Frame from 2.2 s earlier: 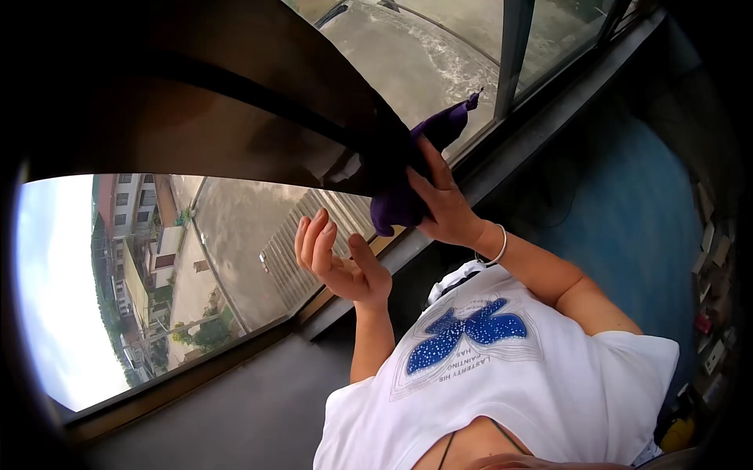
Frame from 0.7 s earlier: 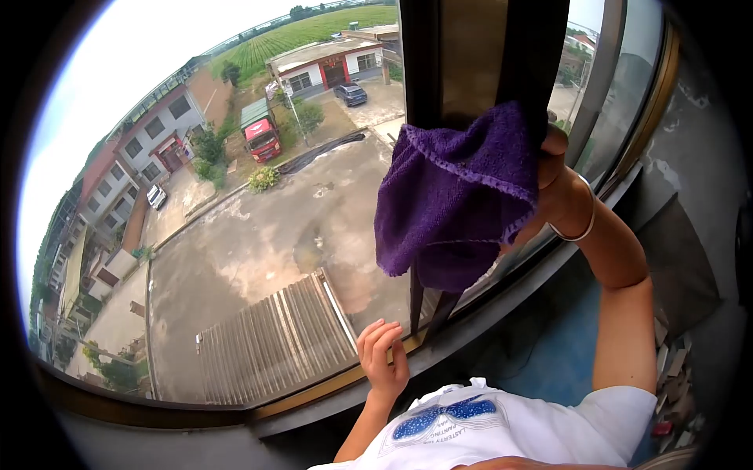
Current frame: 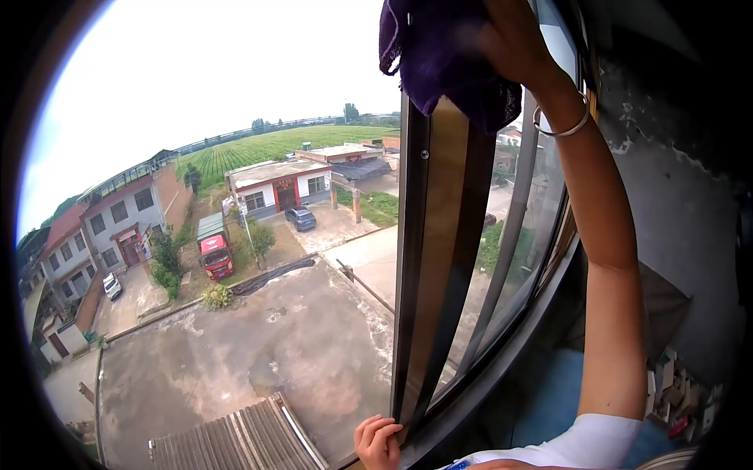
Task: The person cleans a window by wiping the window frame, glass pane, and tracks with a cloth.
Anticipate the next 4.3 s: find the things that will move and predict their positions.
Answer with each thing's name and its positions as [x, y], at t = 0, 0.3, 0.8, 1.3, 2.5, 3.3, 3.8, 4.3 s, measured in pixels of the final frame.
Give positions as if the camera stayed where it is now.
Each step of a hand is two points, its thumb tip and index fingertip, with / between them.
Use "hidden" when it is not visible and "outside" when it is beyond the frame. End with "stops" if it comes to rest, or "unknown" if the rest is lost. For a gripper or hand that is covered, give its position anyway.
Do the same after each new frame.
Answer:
purple cloth: [445, 59] [441, 133] [429, 253] [427, 326] [483, 367] [468, 360] stops

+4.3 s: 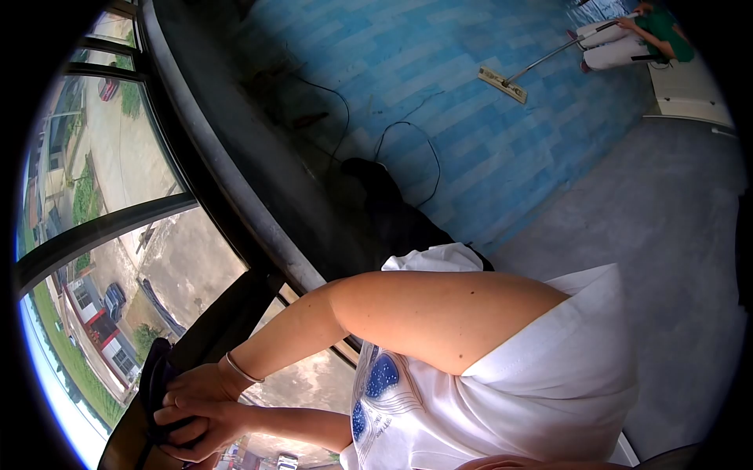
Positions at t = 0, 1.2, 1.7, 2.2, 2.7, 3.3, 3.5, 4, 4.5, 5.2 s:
purple cloth: [155, 380] [156, 382] [205, 367] outside outside [174, 457] [203, 421] hidden outside [228, 395]
left hand: [169, 396]/[164, 444] [170, 393]/[162, 440] [223, 387]/[201, 421] [286, 418]/[277, 439] [295, 403]/[280, 422] [300, 400]/[285, 420] stops
right hand: [197, 439]/[182, 433] [198, 443]/[181, 430] [229, 371]/[200, 371] unknown

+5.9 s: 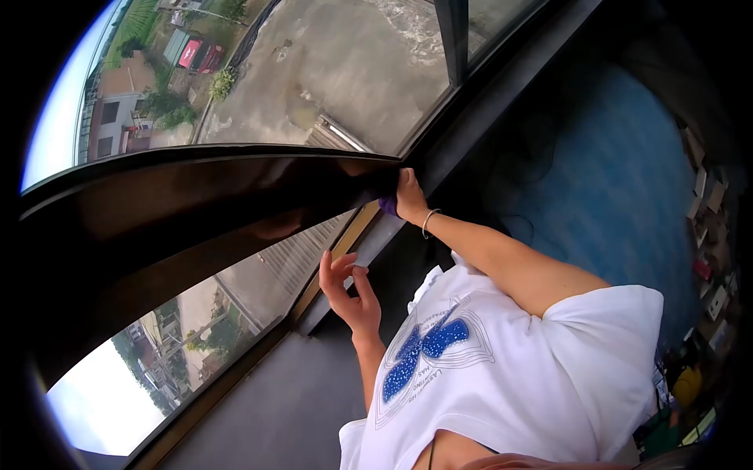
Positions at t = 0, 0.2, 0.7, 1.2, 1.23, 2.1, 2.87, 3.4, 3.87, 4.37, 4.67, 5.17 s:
purple cloth: [388, 203] [394, 202] [384, 256] [380, 196] [380, 195] [354, 237] [404, 229] [370, 192] [297, 231] hidden [155, 335] [336, 227]
left hand: [356, 268]/[329, 253] [372, 270]/[348, 253] [383, 255]/[375, 240] [388, 205]/[386, 195] [387, 205]/[386, 196] [361, 247]/[356, 243] [393, 224]/[400, 218] [382, 201]/[376, 188] [313, 234]/[278, 225] unknown
right hand: [385, 189]/[395, 170] [393, 185]/[402, 171] [386, 254]/[381, 238] [176, 272]/[167, 276] [171, 263]/[164, 269] [184, 258]/[168, 257] [184, 240]/[181, 245] [175, 272]/[179, 270] [210, 325]/[199, 329] [516, 205]/[508, 204] unknown

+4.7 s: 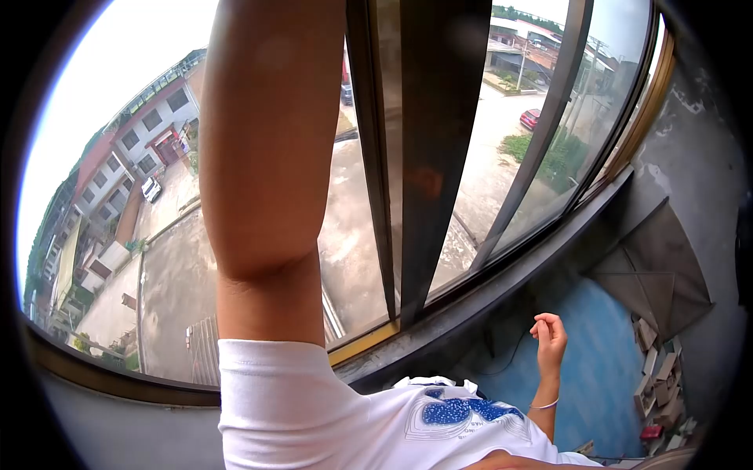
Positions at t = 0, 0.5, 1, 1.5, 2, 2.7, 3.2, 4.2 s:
purple cloth: [395, 208] [403, 302] [410, 189] [385, 336] [343, 350] [253, 391] [253, 394] [242, 396]

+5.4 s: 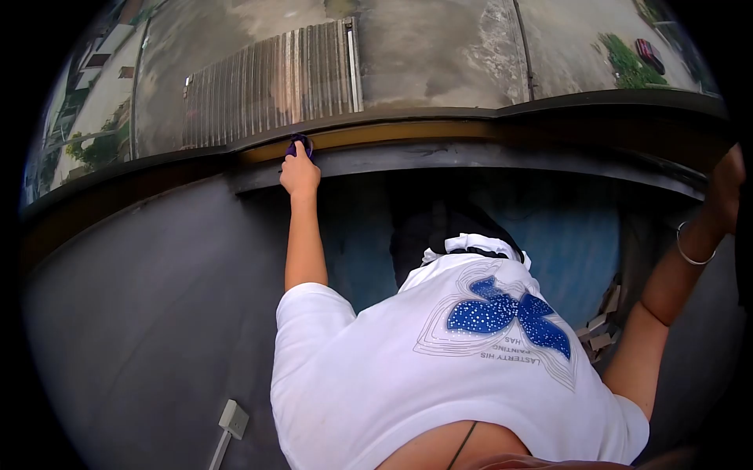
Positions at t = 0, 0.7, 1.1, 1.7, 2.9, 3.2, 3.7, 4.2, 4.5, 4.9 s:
purple cloth: [300, 146] [458, 121] [460, 168] [456, 139] [454, 124] [352, 138] [276, 146] [524, 169] [546, 199] hidden
left hand: [314, 163]/[304, 140] [459, 141]/[466, 115] [455, 160]/[458, 152] [463, 166]/[467, 135] [454, 149]/[458, 130] [348, 162]/[346, 136] [304, 152]/[293, 144] [498, 174]/[517, 158] [502, 199]/[517, 187] [433, 185]/[447, 181]

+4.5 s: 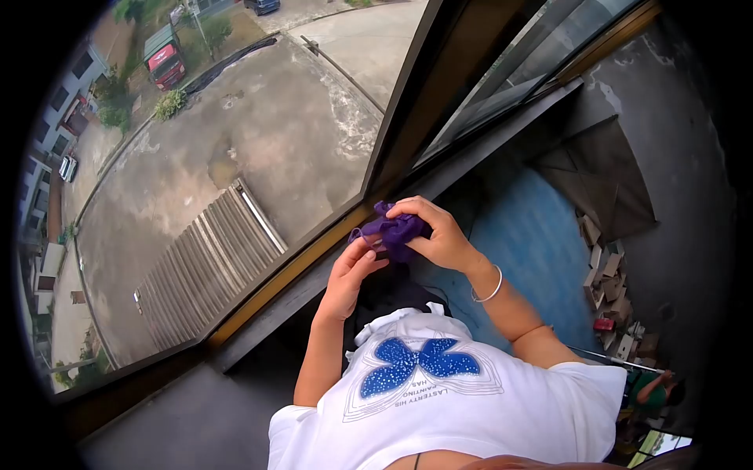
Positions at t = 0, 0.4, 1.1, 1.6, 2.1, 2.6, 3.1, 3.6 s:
purple cloth: [395, 230] [569, 5] outside [403, 130] [378, 197] [401, 238] [415, 171] hidden
left hand: [372, 253]/[381, 238] [335, 277]/[344, 268] [239, 317]/[243, 308] [267, 316]/[273, 309] [298, 319]/[303, 313] [319, 243]/[320, 236] [483, 87]/[500, 41] [469, 76]/[483, 45]

